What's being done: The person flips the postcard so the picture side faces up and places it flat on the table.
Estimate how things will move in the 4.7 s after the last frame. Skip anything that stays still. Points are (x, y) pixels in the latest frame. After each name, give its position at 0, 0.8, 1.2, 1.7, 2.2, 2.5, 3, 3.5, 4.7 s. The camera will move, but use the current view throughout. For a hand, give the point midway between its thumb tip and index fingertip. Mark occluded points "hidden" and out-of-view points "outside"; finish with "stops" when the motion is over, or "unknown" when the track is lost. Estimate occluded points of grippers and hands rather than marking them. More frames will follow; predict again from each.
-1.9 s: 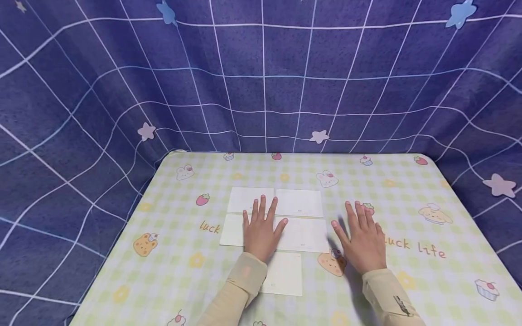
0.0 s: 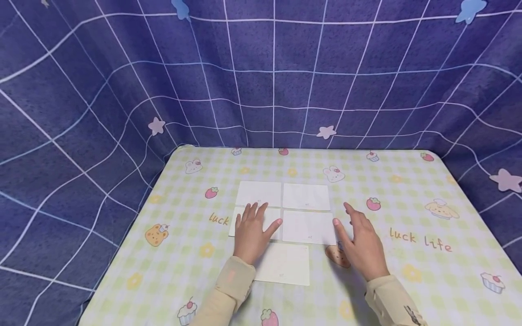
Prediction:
left hand: (268, 212) (264, 219) (264, 223) (264, 230) (263, 239) (262, 242) (261, 248) (260, 255) (261, 260)
right hand: (335, 211) (325, 217) (321, 221) (308, 233) (302, 242) (300, 245) (297, 248) (295, 253) (295, 259)

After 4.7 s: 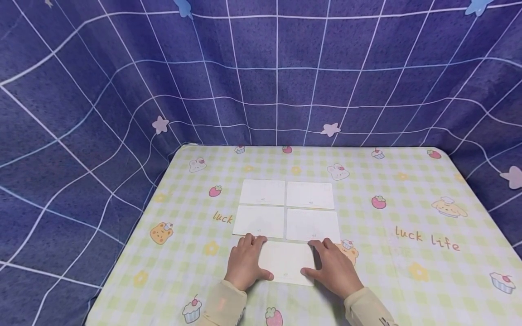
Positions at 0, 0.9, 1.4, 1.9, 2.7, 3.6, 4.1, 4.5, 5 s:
green and white postcard: (286, 262) (286, 261) (286, 262) (287, 259) (286, 260) (286, 259) (288, 256) (294, 251) (306, 242)
left hand: (264, 258) (264, 257) (264, 257) (261, 252) (260, 259) (260, 259) (260, 258) (264, 253) (275, 244)
right hand: (299, 258) (302, 262) (302, 264) (304, 263) (304, 262) (304, 265) (307, 263) (313, 257) (327, 250)

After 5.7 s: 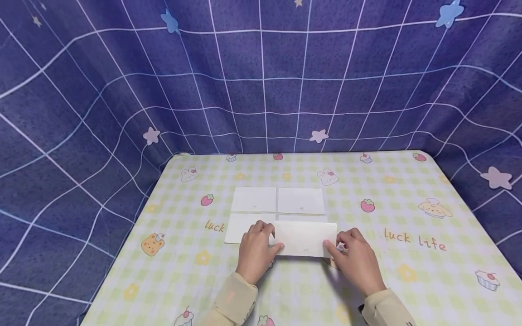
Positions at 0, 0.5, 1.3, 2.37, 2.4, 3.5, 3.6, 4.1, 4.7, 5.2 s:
green and white postcard: (306, 239) (309, 237) (310, 238) (308, 245) (308, 245) (316, 246) (316, 246) (317, 246) (325, 248) (337, 254)
left hand: (274, 243) (277, 241) (279, 240) (272, 240) (272, 240) (273, 240) (275, 238) (284, 242) (293, 245) (305, 251)
right hand: (325, 246) (327, 243) (339, 237) (327, 239) (327, 239) (335, 239) (335, 239) (336, 239) (344, 240) (358, 245)

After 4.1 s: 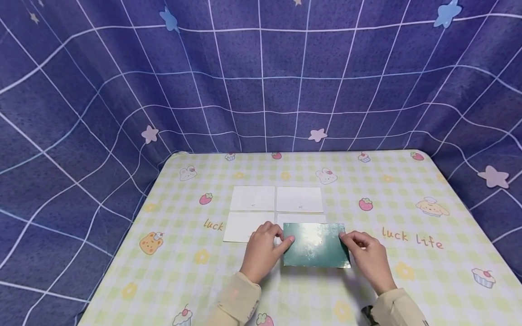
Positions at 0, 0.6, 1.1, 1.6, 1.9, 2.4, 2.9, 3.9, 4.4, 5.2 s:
green and white postcard: (316, 244) (323, 246) (336, 251) (349, 257) (357, 261) (360, 270) (361, 275) stops
left hand: (283, 240) (292, 243) (304, 249) (316, 255) (322, 261) (326, 262) (327, 267) (326, 268) (324, 273) (309, 254)
right hand: (335, 237) (343, 238) (356, 244) (370, 250) (377, 254) (380, 264) (381, 272) (379, 274) (378, 273) (370, 252)

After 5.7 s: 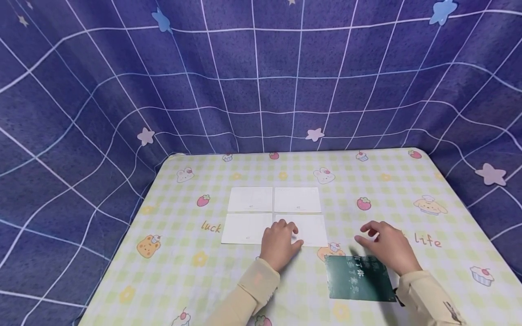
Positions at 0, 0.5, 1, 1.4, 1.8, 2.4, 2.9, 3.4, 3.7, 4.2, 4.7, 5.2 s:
left hand: (294, 238) (286, 229) (279, 227) (277, 226) (275, 226) (275, 226) (275, 227) (275, 224) (275, 225) (275, 228) (276, 233) (276, 234)
right hand: (353, 236) (337, 229) (327, 226) (323, 226) (322, 227) (315, 227) (315, 227) (315, 227) (315, 225) (317, 223) (316, 232) (319, 234)

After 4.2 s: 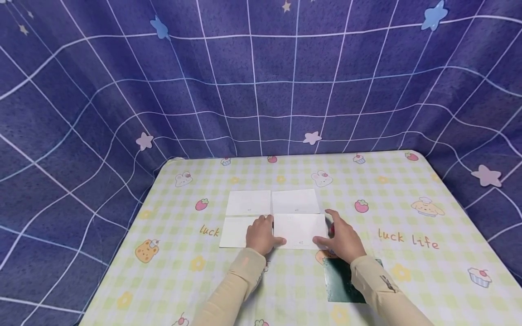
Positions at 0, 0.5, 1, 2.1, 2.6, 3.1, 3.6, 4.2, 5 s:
green and white postcard: (299, 232) (300, 232) (300, 231) (312, 228) (318, 227) (322, 229) (325, 224) (325, 224) (323, 231)
left hand: (274, 231) (274, 236) (274, 237) (282, 230) (287, 229) (289, 228) (289, 223) (291, 223) (287, 228)
right hand: (315, 225) (314, 235) (316, 237) (330, 234) (335, 234) (340, 232) (352, 224) (340, 223) (339, 228)

